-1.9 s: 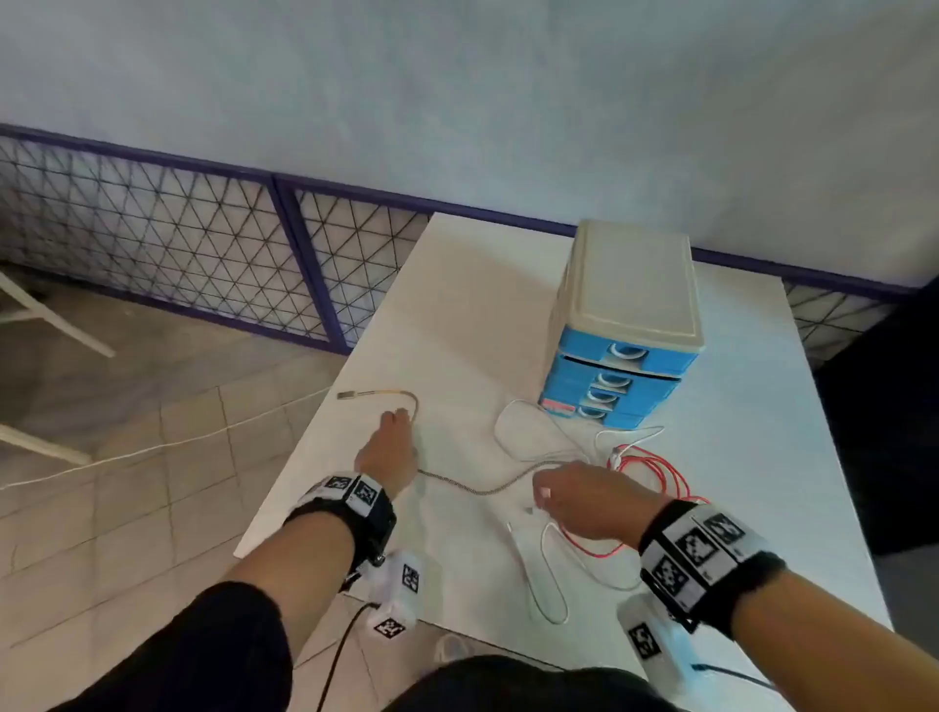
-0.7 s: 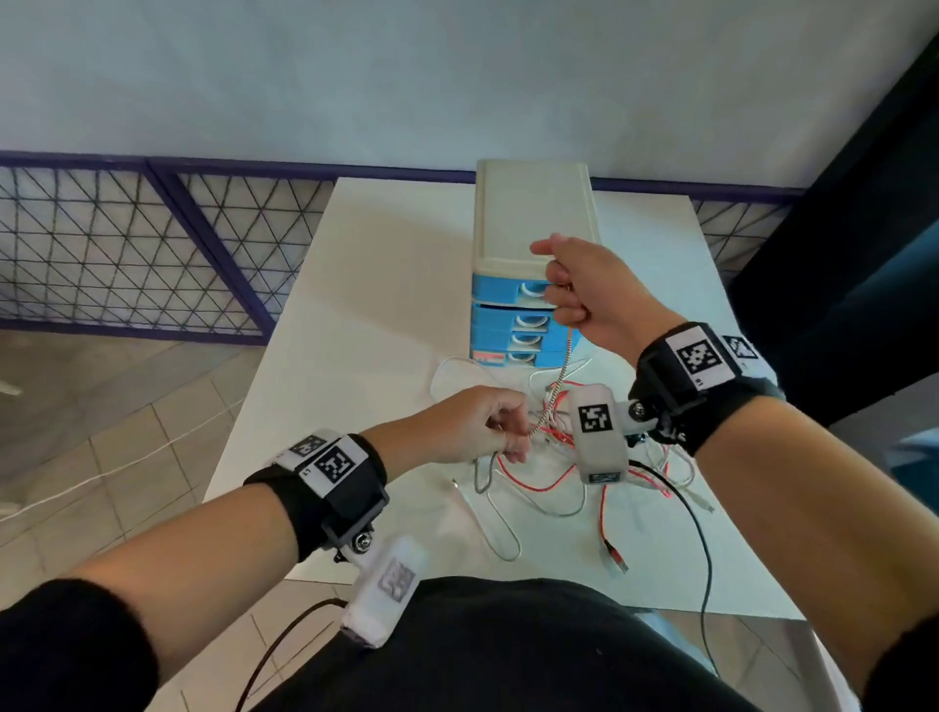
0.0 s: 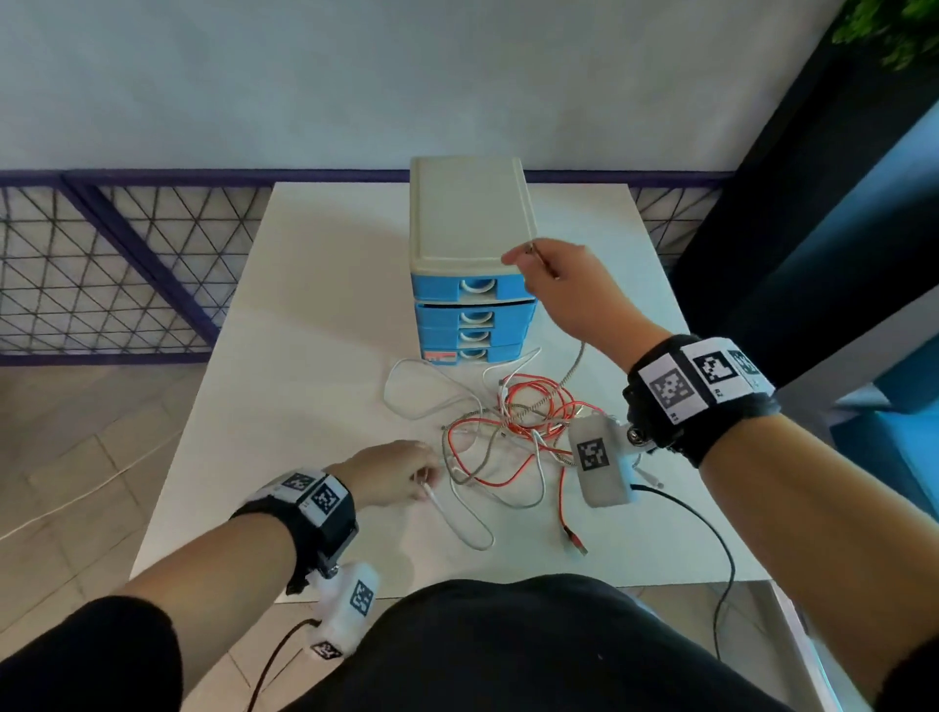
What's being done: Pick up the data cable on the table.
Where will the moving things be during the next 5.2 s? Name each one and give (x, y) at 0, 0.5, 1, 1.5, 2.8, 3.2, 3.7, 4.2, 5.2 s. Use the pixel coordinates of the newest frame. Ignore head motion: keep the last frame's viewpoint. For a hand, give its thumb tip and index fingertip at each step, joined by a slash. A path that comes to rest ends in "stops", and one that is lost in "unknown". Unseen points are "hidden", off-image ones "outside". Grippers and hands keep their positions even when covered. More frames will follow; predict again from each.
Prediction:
bunch of red, white and grey data cables: (516, 426) (518, 408) (530, 414) (529, 409) (532, 396) (543, 384) (509, 402) (491, 393) (482, 397)
left hand: (423, 496)/(429, 489) (500, 320)/(504, 306) (437, 456)/(435, 449) (397, 433)/(402, 427) (513, 443)/(513, 450) (513, 373)/(520, 384) (499, 328)/(510, 360) (455, 268)/(455, 263) (512, 282)/(494, 269)
right hand: (529, 252)/(506, 261) (495, 295)/(474, 321) (547, 308)/(533, 326) (556, 271)/(563, 293) (507, 260)/(507, 276) (547, 234)/(536, 246) (505, 242)/(483, 238) (484, 242)/(471, 233) (461, 213)/(431, 213)

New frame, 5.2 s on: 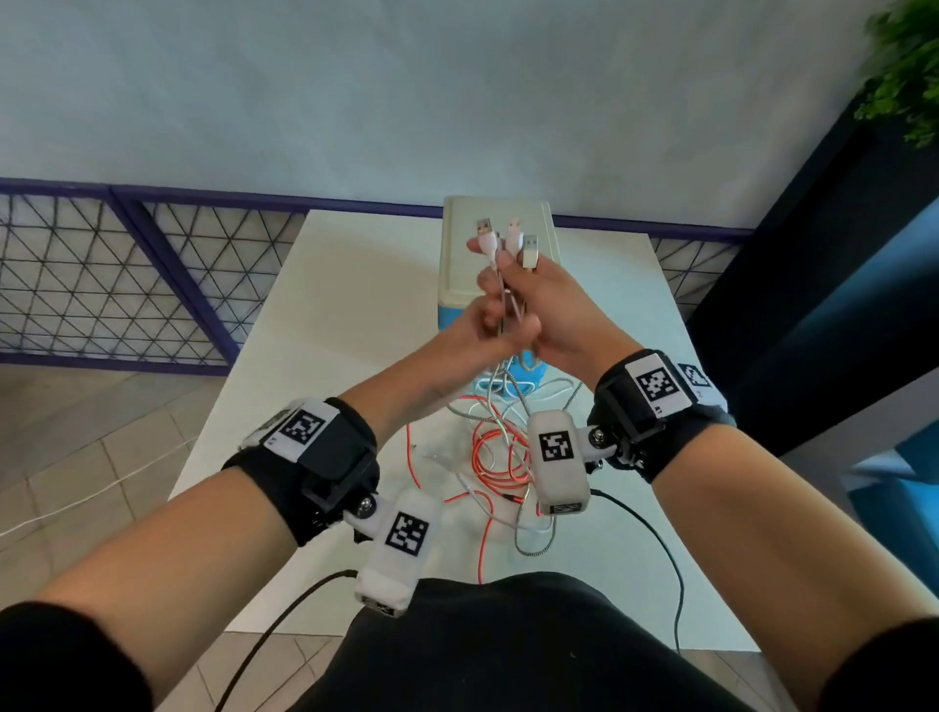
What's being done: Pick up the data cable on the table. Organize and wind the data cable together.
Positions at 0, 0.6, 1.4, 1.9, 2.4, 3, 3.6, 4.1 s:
bunch of red, white and grey data cables: (503, 433) (498, 452) (479, 424) (498, 441) (484, 437) (489, 433) (478, 433) (478, 428)
left hand: (542, 321)/(522, 307) (495, 398)/(485, 396) (415, 407)/(411, 379) (475, 421)/(476, 400) (459, 541)/(471, 552) (484, 353)/(487, 360) (503, 331)/(497, 337) (528, 269)/(508, 216)
right hand: (497, 251)/(467, 249) (537, 269)/(508, 268) (588, 242)/(569, 249) (547, 283)/(535, 293) (523, 297)/(510, 312) (556, 279)/(545, 299) (490, 287)/(464, 290) (487, 308)/(466, 311)

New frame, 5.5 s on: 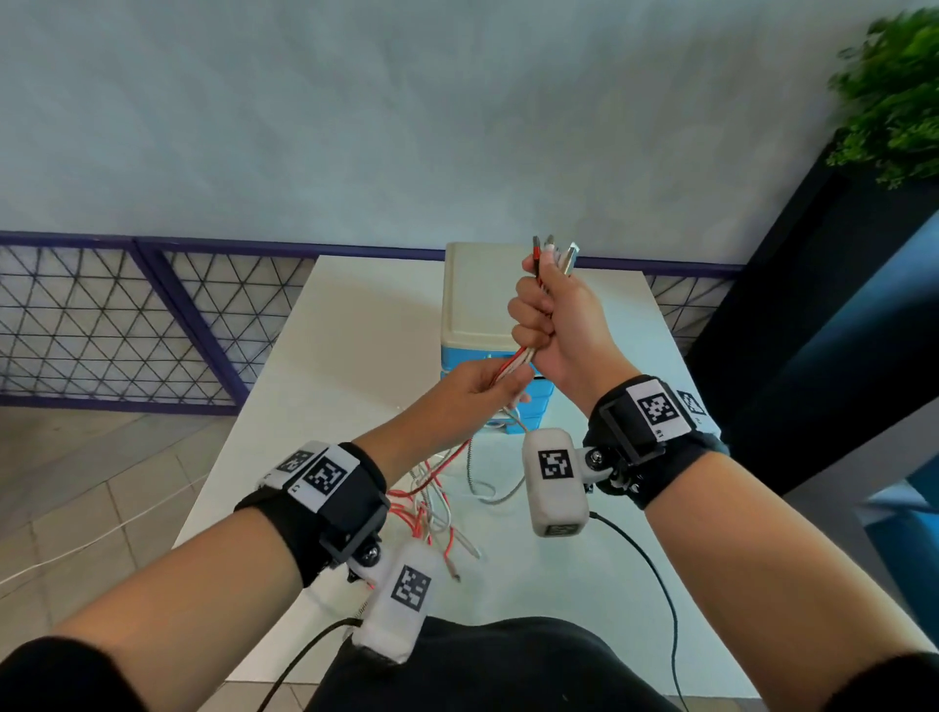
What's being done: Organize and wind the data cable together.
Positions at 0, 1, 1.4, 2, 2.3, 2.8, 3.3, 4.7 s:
bunch of red, white and grey data cables: (455, 448) (467, 462) (445, 446) (460, 443) (471, 454) (489, 477) (501, 472) (451, 410)
left hand: (531, 364)/(521, 407) (502, 364)/(504, 398) (510, 381)/(508, 403) (523, 336)/(509, 398) (526, 368)/(529, 387) (537, 387)/(546, 431) (539, 369)/(525, 418) (516, 360)/(507, 325)
right hand: (544, 250)/(527, 269) (588, 248)/(571, 264) (567, 257)/(554, 283) (540, 264)/(522, 275) (546, 258)/(526, 272) (513, 257)/(493, 277) (545, 246)/(527, 266) (491, 313)/(472, 330)

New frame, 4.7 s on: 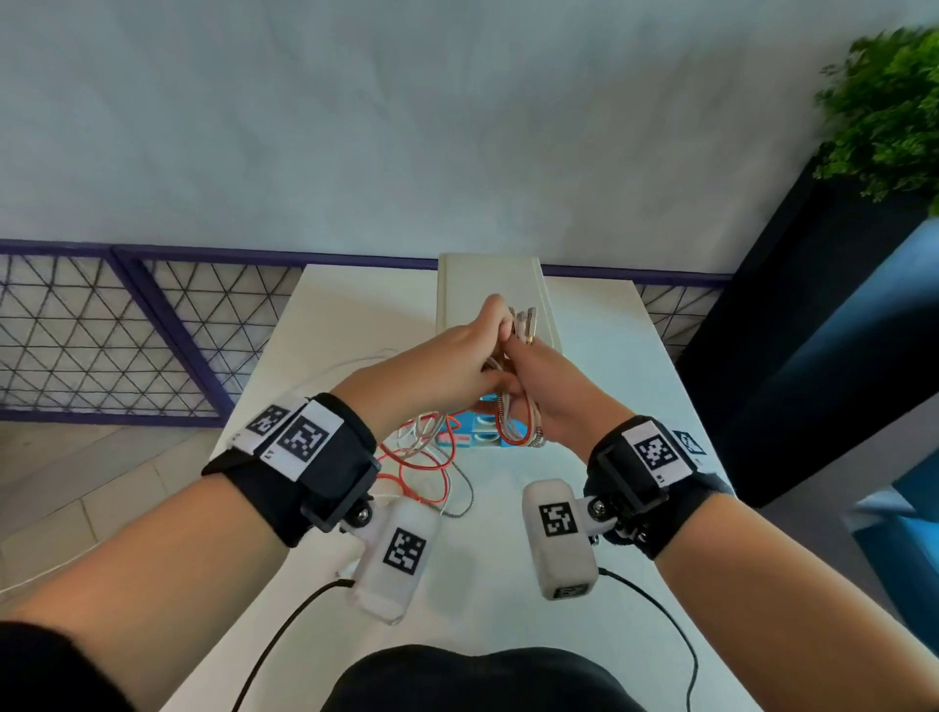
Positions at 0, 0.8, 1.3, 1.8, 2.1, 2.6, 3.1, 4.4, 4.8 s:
bunch of red, white and grey data cables: (448, 429) (459, 452) (462, 455) (479, 455) (485, 460) (469, 444) (461, 467) (435, 442) (427, 450)
left hand: (514, 376)/(505, 340) (458, 345)/(449, 329) (446, 394)/(448, 417) (392, 454)/(392, 473) (488, 413)/(468, 369) (469, 445)/(471, 434) (449, 471)/(427, 465) (484, 355)/(481, 395) (466, 362)/(455, 406)
right hand: (489, 328)/(468, 345) (493, 354)/(494, 396) (489, 351)/(512, 379) (537, 346)/(537, 380) (506, 360)/(522, 385) (529, 308)/(528, 331) (527, 305)/(524, 330) (499, 333)/(501, 378) (515, 326)/(523, 358)

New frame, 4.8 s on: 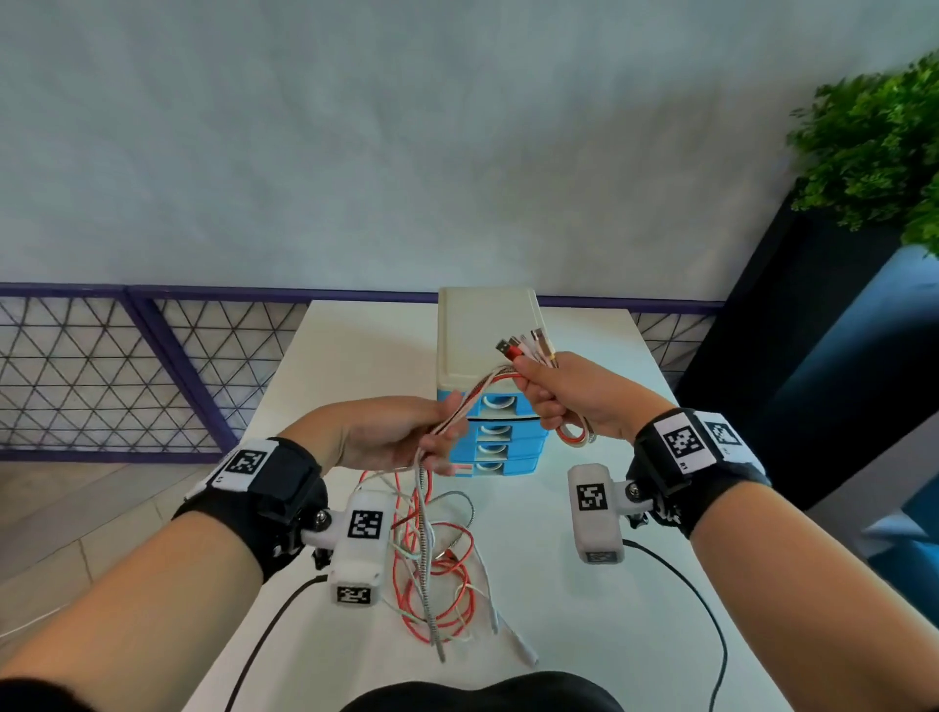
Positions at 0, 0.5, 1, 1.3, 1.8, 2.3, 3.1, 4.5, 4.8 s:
bunch of red, white and grey data cables: (430, 477) (505, 403) (519, 410) (503, 420) (500, 433) (492, 449) (481, 471) (491, 441) (534, 420)
left hand: (466, 391)/(456, 433) (503, 380)/(483, 398) (532, 392)/(517, 408) (520, 415)/(520, 453) (517, 433)/(504, 465) (480, 483)/(496, 484) (378, 532)/(384, 521) (503, 425)/(494, 453) (505, 413)/(512, 422)
right hand: (512, 355)/(520, 386) (509, 310)/(516, 364) (493, 331)/(511, 356) (513, 311)/(508, 341) (527, 305)/(520, 343) (543, 282)/(546, 327) (592, 225)/(595, 271) (569, 267)/(565, 302) (513, 317)/(527, 343)

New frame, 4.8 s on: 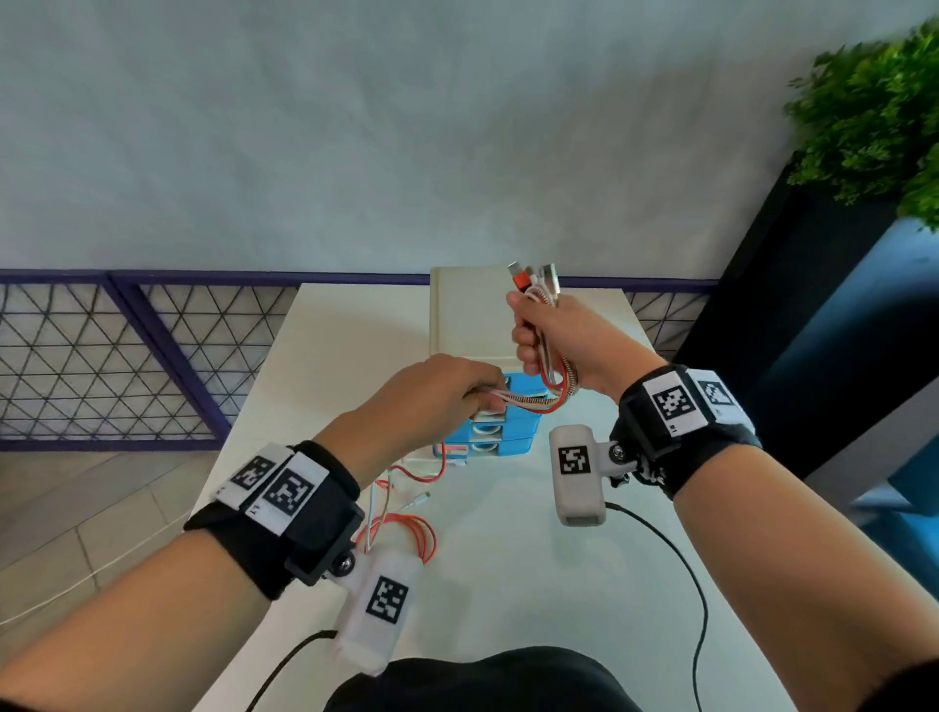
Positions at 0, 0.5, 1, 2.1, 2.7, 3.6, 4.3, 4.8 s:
bunch of red, white and grey data cables: (528, 399) (515, 422) (476, 431) (438, 456) (477, 438) (446, 435) (445, 427) (466, 421)
left hand: (499, 393)/(506, 401) (497, 410)/(467, 343) (477, 393)/(476, 403) (454, 437)/(455, 459) (471, 422)/(470, 420) (451, 460)/(444, 484) (448, 469)/(442, 479) (450, 456)/(428, 445)
right hand: (506, 295)/(520, 321) (458, 377)/(462, 421) (468, 379)/(485, 413) (474, 394)/(489, 415) (408, 385)/(432, 417) (455, 337)/(454, 363) (507, 264)/(517, 297) (529, 259)/(545, 289)

